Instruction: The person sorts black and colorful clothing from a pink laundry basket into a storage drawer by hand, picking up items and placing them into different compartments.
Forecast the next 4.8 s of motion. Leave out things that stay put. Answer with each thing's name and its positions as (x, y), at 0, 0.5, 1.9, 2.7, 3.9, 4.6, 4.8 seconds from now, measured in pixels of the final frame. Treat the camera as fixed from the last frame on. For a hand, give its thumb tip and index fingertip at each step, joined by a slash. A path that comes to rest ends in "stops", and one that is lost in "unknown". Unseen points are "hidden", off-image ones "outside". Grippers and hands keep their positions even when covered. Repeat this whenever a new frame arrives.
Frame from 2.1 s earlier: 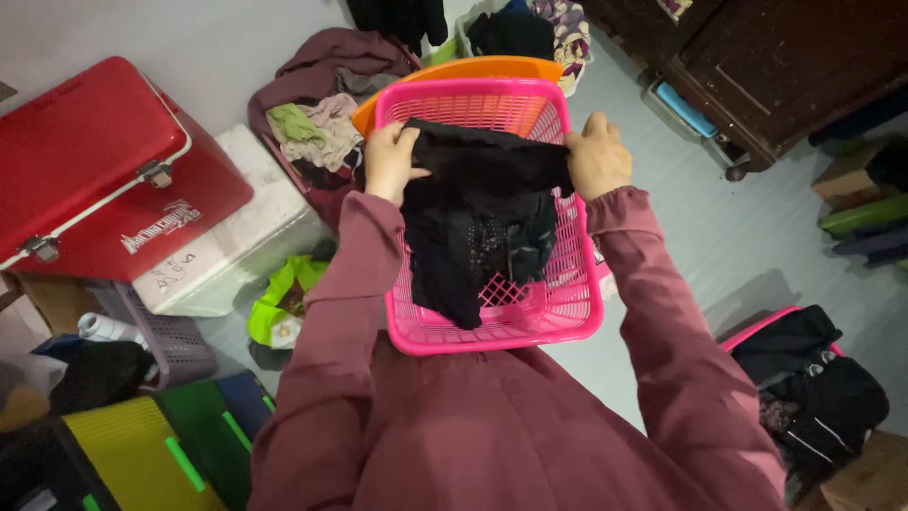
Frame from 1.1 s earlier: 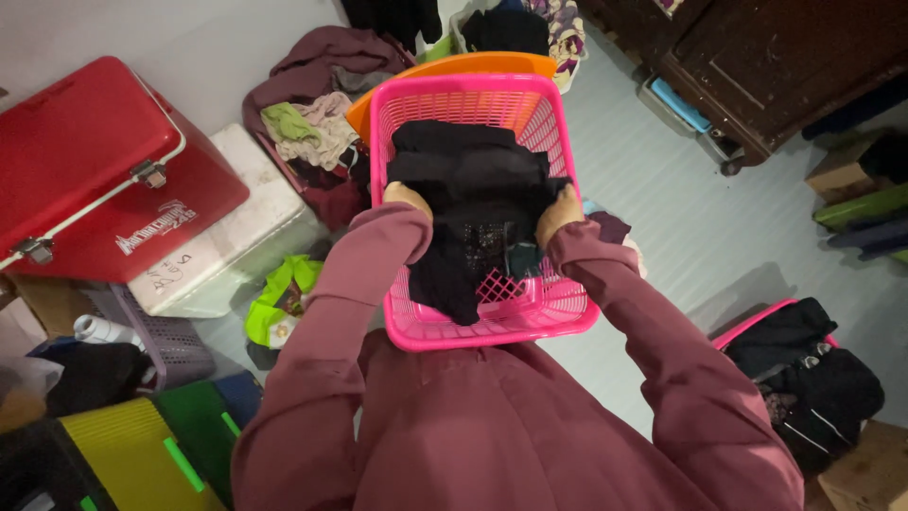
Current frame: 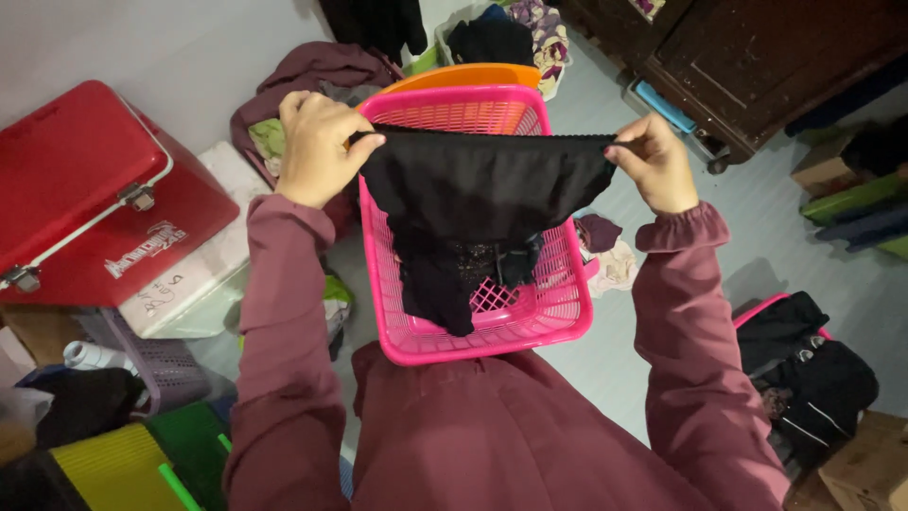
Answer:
plain black underwear: (487, 182) (489, 177) (505, 215) (481, 179) (491, 198) (487, 235) (479, 233)
left hand: (382, 140)/(365, 135) (386, 143)/(369, 146) (462, 302)/(459, 274) (415, 182)/(404, 174) (467, 151)/(483, 146) (423, 194)/(433, 191) (427, 191)/(423, 179)
right hand: (609, 150)/(622, 141) (602, 137)/(602, 119) (524, 182)/(507, 170) (568, 168)/(579, 158) (529, 209)/(516, 188) (550, 200)/(543, 196) (532, 196)/(533, 183)

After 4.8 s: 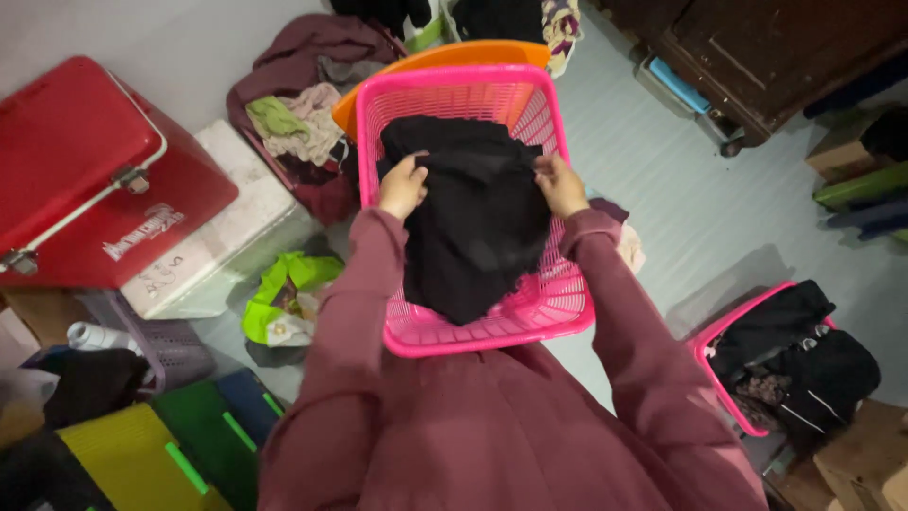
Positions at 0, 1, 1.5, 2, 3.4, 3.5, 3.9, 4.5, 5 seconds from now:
plain black underwear: (480, 220) (478, 222) (478, 214) (472, 223) (500, 212) (491, 214) (458, 224) (484, 262) (482, 258)
left hand: (425, 177)/(422, 165) (438, 219)/(434, 221) (433, 224)/(425, 231) (469, 211)/(458, 182) (480, 190)/(486, 175) (475, 180)/(476, 170) (418, 190)/(401, 167) (475, 252)/(468, 232) (468, 243)/(468, 229)
right hand: (535, 182)/(536, 169) (531, 250)/(531, 247) (451, 274)/(439, 228) (489, 196)/(470, 194) (518, 241)/(513, 180) (507, 264)/(488, 230) (493, 246)/(483, 230) (498, 265)/(497, 256) (489, 262)/(498, 253)

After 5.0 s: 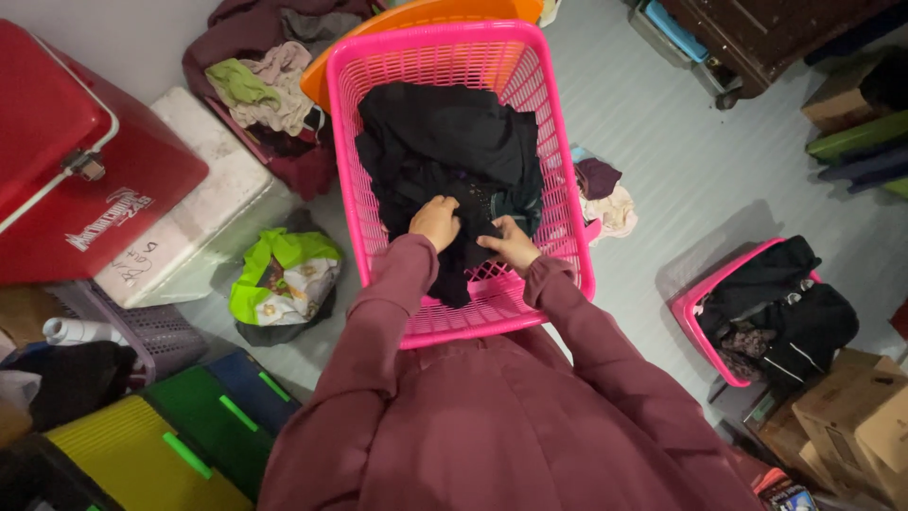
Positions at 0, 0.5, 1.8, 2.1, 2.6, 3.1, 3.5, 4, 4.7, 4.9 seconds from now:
pink laundry basket: (457, 187) (457, 187) (457, 187) (457, 187) (457, 187) (456, 197) (459, 215) (385, 293) (328, 407) (325, 391)
plain black underwear: (472, 234) (464, 230) (447, 220) (460, 222) (468, 235) (537, 193) (544, 201) (496, 249) (402, 350) (424, 323)
left hand: (458, 220)/(457, 204) (446, 216)/(453, 206) (435, 209)/(437, 196) (451, 215)/(449, 210) (468, 235)/(470, 221) (359, 195)/(332, 176) (352, 208)/(348, 206) (270, 304)/(261, 295) (231, 428)/(225, 420) (236, 438)/(232, 431)
right hand: (480, 238)/(489, 228) (480, 216)/(479, 218) (452, 231)/(450, 220) (467, 226)/(463, 217) (467, 245)/(482, 204) (543, 193)/(553, 176) (553, 203)/(546, 187) (506, 264)/(496, 241) (406, 361)/(393, 343) (432, 330)/(424, 313)

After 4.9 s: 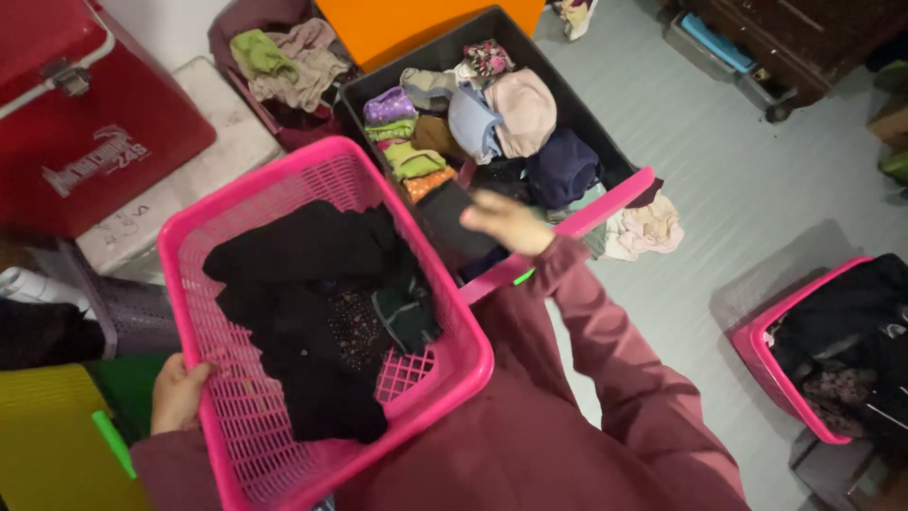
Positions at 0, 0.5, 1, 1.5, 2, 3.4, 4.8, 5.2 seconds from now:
pink laundry basket: (326, 326) (345, 329) (340, 321) (342, 319) (346, 325) (306, 299) (504, 62) (508, 39)
plain black underwear: (454, 224) (442, 202) (453, 188) (453, 188) (453, 188) hidden hidden hidden
left hand: (213, 360)/(210, 352) (227, 374)/(225, 370) (225, 371)/(222, 370) (230, 365)/(229, 362) (231, 371)/(228, 368) (184, 362)/(180, 358) (378, 52)/(370, 57) (389, 49)/(374, 46)
right hand: (467, 217)/(456, 205) (453, 196)/(438, 180) (505, 200)/(509, 200) (483, 231)/(482, 187) (497, 237)/(492, 198) (418, 218)/(409, 185) (629, 46)/(639, 28) (610, 11)/outside

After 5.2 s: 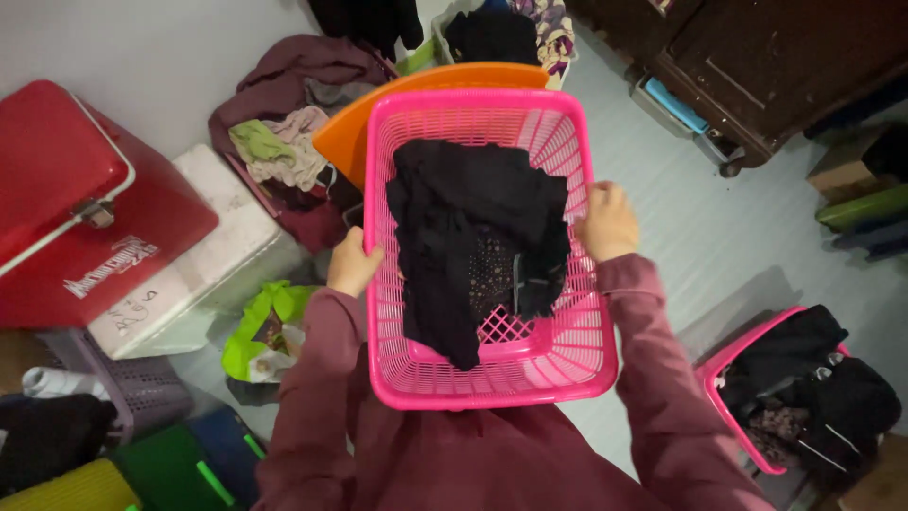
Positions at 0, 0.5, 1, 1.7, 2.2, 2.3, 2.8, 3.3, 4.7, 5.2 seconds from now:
black patterned underwear: (480, 185) (473, 187) (511, 171) (486, 272) (481, 269) (485, 263) (487, 269) (522, 203) (521, 193) (502, 206)
left hand: (380, 246)/(367, 242) (455, 248)/(438, 206) (447, 176)/(447, 165) (444, 248)/(436, 236) (422, 257)/(416, 244) (451, 259)/(447, 253) (459, 261)/(472, 236) (524, 132)/(519, 129) (431, 153)/(420, 161) (439, 208)/(449, 207)
right hand: (580, 217)/(587, 190) (529, 193)/(532, 170) (602, 164)/(598, 160) (540, 251)/(543, 245) (484, 299)/(487, 294) (480, 280)/(479, 276) (486, 256)/(483, 250) (582, 187)/(584, 177) (595, 209)/(598, 170) (554, 224)/(571, 227)

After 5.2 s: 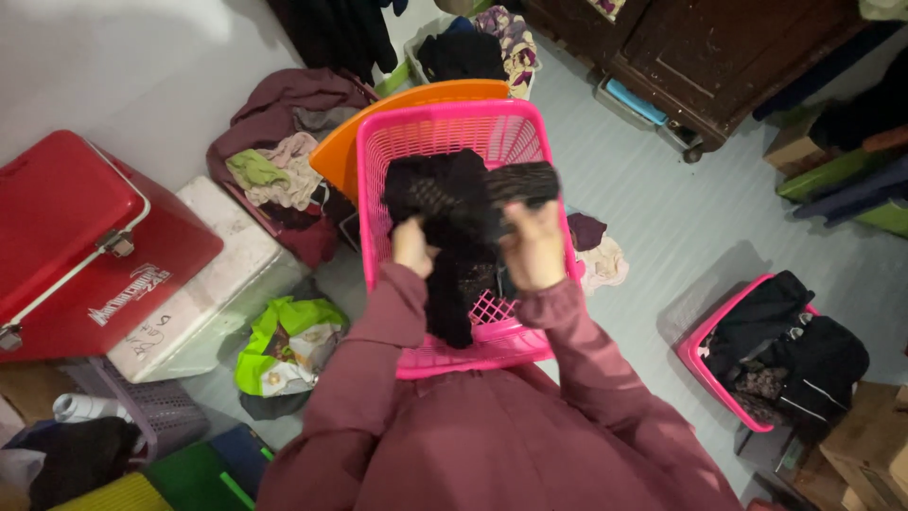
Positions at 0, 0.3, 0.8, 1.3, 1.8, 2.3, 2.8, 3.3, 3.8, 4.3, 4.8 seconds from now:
black patterned underwear: (475, 203) (453, 214) (530, 264) (462, 194) (480, 186) (488, 141) (515, 152) (471, 143) (473, 232) (471, 221) (458, 214)
left hand: (418, 209)/(428, 208) (379, 171)/(411, 166) (551, 268)/(557, 282) (331, 138)/(360, 141) (494, 175)/(485, 196) (396, 137)/(379, 128) (461, 198)/(462, 196) (375, 77)/(361, 73) (424, 313)/(418, 286) (403, 194)/(402, 186) (423, 257)/(423, 249)
right hand: (515, 208)/(531, 210) (545, 218)/(534, 215) (486, 252)/(475, 243) (579, 194)/(581, 176) (510, 168)/(508, 138) (669, 80)/(660, 48) (644, 84)/(643, 56) (647, 30)/(647, 17) (590, 270)/(576, 270) (550, 180)/(554, 177) (517, 242)/(514, 233)

